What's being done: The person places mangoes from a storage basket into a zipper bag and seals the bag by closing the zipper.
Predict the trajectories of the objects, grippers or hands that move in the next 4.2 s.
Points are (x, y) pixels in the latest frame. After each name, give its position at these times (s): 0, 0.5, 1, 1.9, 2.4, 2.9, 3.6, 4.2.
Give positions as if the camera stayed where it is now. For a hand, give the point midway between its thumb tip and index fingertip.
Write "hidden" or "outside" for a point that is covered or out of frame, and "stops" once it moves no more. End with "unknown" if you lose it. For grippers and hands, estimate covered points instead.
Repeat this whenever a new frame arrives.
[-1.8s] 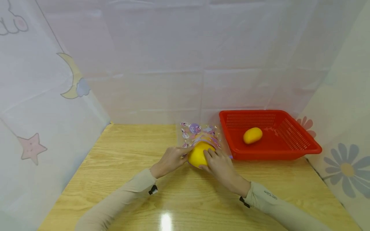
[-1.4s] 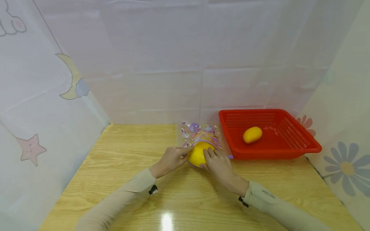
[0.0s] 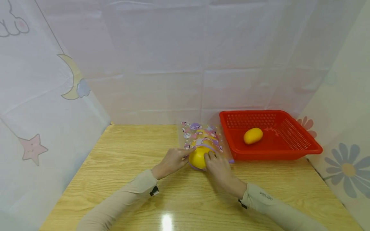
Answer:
right hand: (209, 164) (212, 161) (213, 164) (215, 167) (217, 165) (220, 162) (225, 158) (228, 152)

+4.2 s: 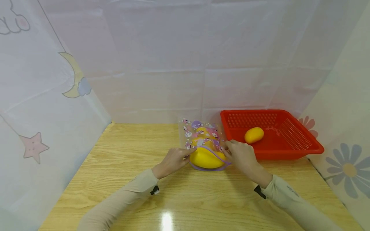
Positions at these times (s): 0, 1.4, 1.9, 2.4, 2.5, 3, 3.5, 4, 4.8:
right hand: (229, 151) (241, 143) (244, 141) (247, 139) (248, 139) (251, 137) (254, 138) (257, 137) (257, 136)

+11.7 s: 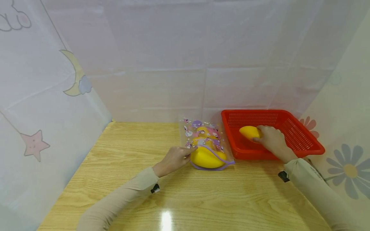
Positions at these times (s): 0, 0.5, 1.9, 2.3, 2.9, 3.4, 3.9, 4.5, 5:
yellow mango: (251, 133) (250, 133) (248, 132) (248, 131) (247, 132) (246, 133) (245, 134) (243, 135) (241, 135)
right hand: (259, 135) (259, 135) (257, 134) (257, 133) (256, 133) (255, 134) (254, 135) (252, 135) (250, 136)

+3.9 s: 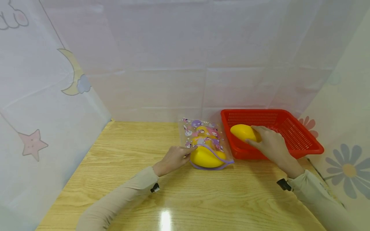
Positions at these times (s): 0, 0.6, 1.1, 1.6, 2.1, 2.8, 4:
yellow mango: (245, 133) (242, 134) (240, 135) (237, 135) (234, 139) (226, 144) (218, 155)
right hand: (253, 134) (252, 135) (250, 135) (246, 137) (242, 140) (234, 146) (226, 157)

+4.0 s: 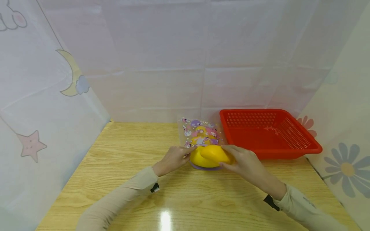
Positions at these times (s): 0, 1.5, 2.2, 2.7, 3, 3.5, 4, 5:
yellow mango: (205, 158) (205, 158) (205, 158) (207, 152) (206, 150) (206, 149) (206, 148) (205, 146)
yellow mango: (217, 155) (207, 168) (207, 167) (206, 165) (205, 163) (205, 161) (203, 160) (202, 158)
right hand: (225, 156) (215, 168) (214, 168) (213, 166) (213, 165) (212, 165) (210, 165) (208, 163)

